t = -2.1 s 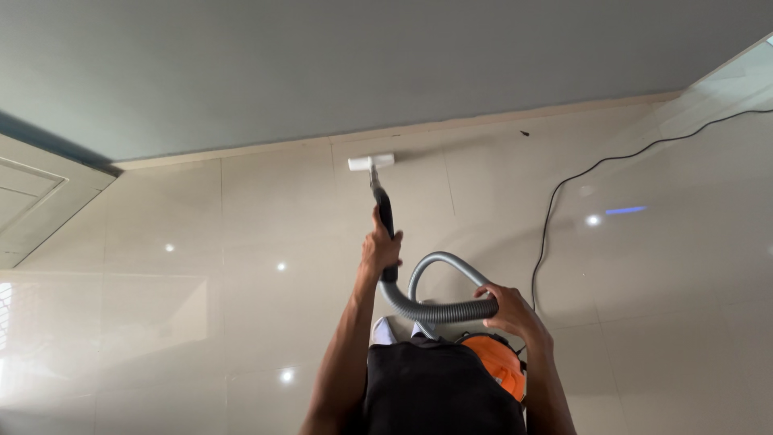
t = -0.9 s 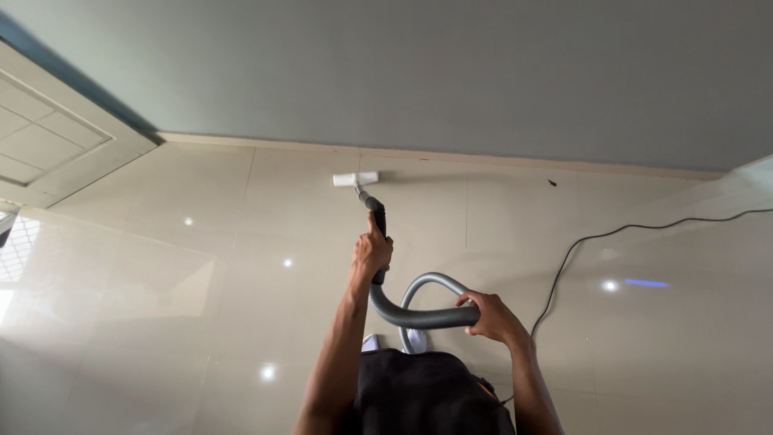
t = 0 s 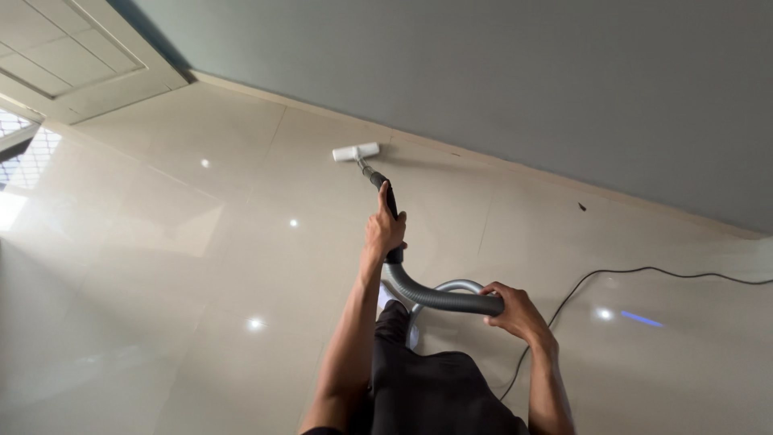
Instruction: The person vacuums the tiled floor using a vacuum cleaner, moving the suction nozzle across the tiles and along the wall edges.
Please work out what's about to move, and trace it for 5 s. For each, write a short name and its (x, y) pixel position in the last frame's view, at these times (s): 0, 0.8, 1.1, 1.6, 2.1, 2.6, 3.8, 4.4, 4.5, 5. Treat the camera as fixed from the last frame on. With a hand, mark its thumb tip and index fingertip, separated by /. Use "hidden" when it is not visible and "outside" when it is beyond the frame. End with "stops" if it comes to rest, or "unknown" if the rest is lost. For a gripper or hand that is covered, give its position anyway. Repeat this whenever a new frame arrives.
vacuum hose and wand with white nozzle: (390, 205) (341, 196) (320, 207) (332, 201) (351, 186) (350, 172) (324, 75) (347, 84) (371, 84) (425, 77)
left hand: (401, 214)/(379, 182) (354, 202)/(322, 185) (334, 214)/(299, 200) (348, 210)/(312, 198) (366, 194)/(330, 181) (364, 174)/(326, 165) (381, 140)/(375, 138) (348, 203)/(338, 201) (355, 204)/(344, 200) (405, 173)/(395, 165)
right hand: (487, 323)/(482, 298) (473, 242)/(463, 220) (459, 236)/(445, 214) (470, 229)/(454, 207) (498, 220)/(481, 202) (493, 208)/(478, 191) (323, 86)/(328, 83) (346, 92)/(353, 92) (369, 94)/(377, 93) (446, 84)/(418, 45)

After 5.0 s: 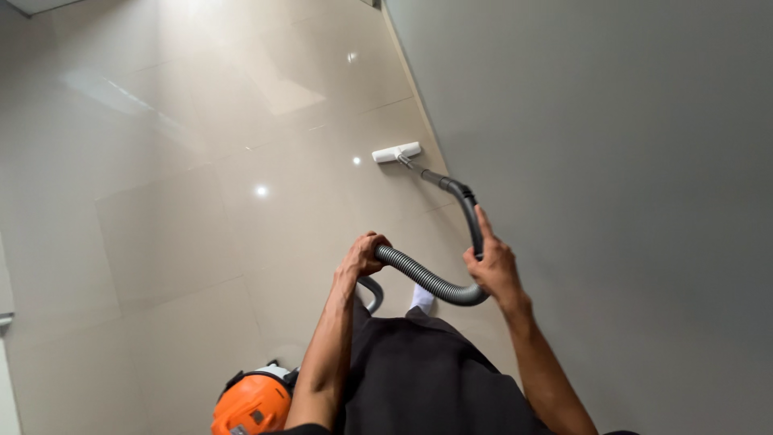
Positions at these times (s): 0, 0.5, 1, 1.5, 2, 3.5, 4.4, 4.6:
vacuum hose and wand with white nozzle: (472, 224) (475, 222) (460, 189) (435, 140) (434, 128) outside outside outside
left hand: (386, 261)/(388, 248) (385, 252)/(382, 245) (360, 225)/(354, 227) (334, 182)/(327, 182) (335, 168)/(329, 168) (348, 79)/(342, 79) (326, 72)/(320, 70) (328, 70)/(322, 66)
right hand: (468, 252)/(482, 203) (479, 247)/(486, 201) (461, 213)/(468, 166) (434, 165)/(443, 120) (435, 155)/(445, 109) (437, 22)/outside (408, 25)/outside (414, 32)/outside

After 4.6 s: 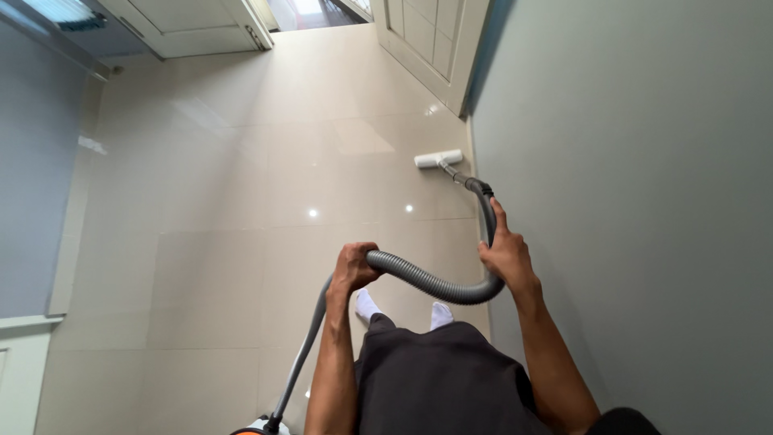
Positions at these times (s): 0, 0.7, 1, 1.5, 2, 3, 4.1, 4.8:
vacuum hose and wand with white nozzle: (488, 217) (496, 173) (485, 134) (441, 127) (445, 108) (447, 85) (394, 7) outside
orange vacuum canister: (258, 429) (258, 429) (258, 429) (258, 429) (258, 429) (258, 429) (234, 241) (219, 241)
left hand: (381, 264)/(377, 258) (404, 218)/(395, 224) (392, 196)/(383, 199) (372, 181)/(371, 179) (379, 165)/(378, 162) (381, 154)/(378, 153) (346, 100)/(340, 102) (327, 79)/(322, 82)
right hand: (481, 246)/(498, 198) (495, 201)/(504, 154) (486, 159)/(490, 113) (450, 146)/(438, 102) (458, 133)/(440, 88) (461, 112)/(446, 67) (403, 27)/outside (368, 2)/outside

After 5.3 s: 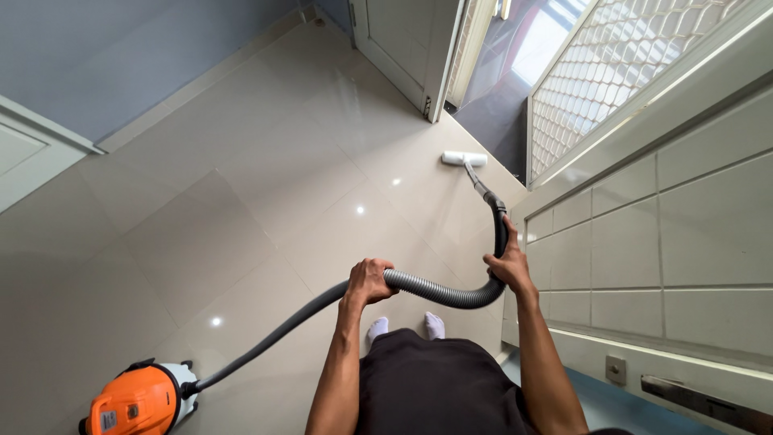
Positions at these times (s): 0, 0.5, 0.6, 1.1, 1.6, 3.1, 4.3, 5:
vacuum hose and wand with white nozzle: (500, 233) (493, 227) (492, 229) (475, 228) (469, 217) (382, 109) (331, 105) (338, 136)
left hand: (395, 285)/(391, 275) (393, 286)/(389, 275) (396, 284)/(390, 272) (388, 287)/(380, 278) (387, 296)/(380, 288) (336, 201)/(329, 198) (350, 219)/(338, 218) (343, 239)/(337, 235)
right hand: (487, 258)/(508, 213) (486, 254)/(500, 206) (484, 258)/(496, 208) (472, 257)/(477, 206) (467, 249)/(468, 199) (389, 137)/(378, 94) (352, 126)/(325, 96) (360, 151)/(320, 128)

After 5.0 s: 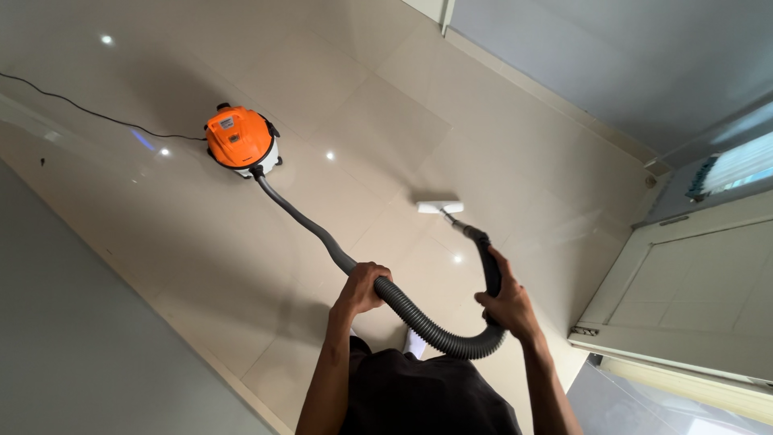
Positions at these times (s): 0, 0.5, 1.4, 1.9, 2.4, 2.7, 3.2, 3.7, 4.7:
vacuum hose and wand with white nozzle: (490, 268) (448, 241) (392, 227) (352, 220) (324, 210) (317, 179) (305, 106) (284, 58) (251, 9)
left hand: (385, 294)/(387, 287) (355, 289)/(355, 279) (314, 275)/(316, 270) (277, 271)/(280, 268) (252, 254)/(250, 247) (252, 232)/(253, 228) (242, 161)/(246, 153) (228, 111)/(227, 106) (197, 47)/(197, 40)
right hand: (478, 298)/(494, 249) (441, 269)/(453, 223) (388, 255)/(394, 208) (350, 247)/(355, 201) (321, 240)/(325, 194) (321, 209)/(322, 167) (310, 133)/(310, 95) (293, 84)/(291, 49) (252, 28)/outside

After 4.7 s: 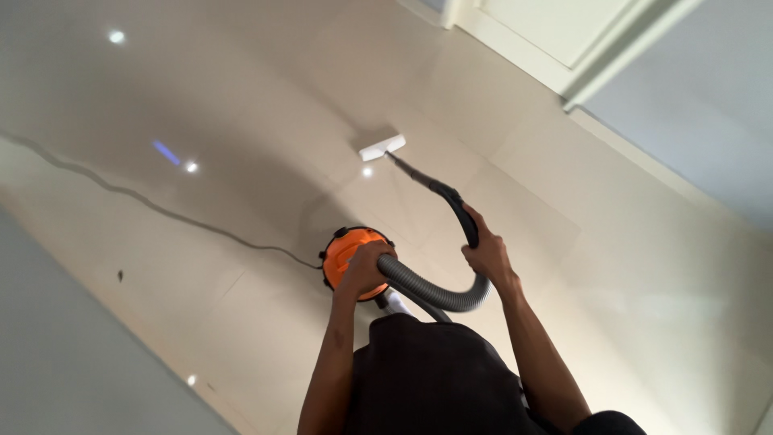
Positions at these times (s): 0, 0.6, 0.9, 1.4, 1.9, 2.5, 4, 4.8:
vacuum hose and wand with white nozzle: (467, 224) (531, 330) (493, 318) (483, 329) (436, 284) (428, 380) (465, 401) (533, 307)
left hand: (394, 270)/(394, 260) (436, 335)/(442, 322) (412, 352)/(417, 345) (404, 353)/(402, 345) (356, 321)/(351, 315) (345, 340)/(354, 331) (383, 357)/(390, 354) (445, 264)/(452, 258)
right hand: (469, 249)/(469, 205) (523, 360)/(540, 312) (489, 343)/(503, 298) (479, 356)/(496, 311) (430, 307)/(449, 266) (403, 406)/(446, 369) (444, 415)/(489, 391) (512, 324)/(555, 298)

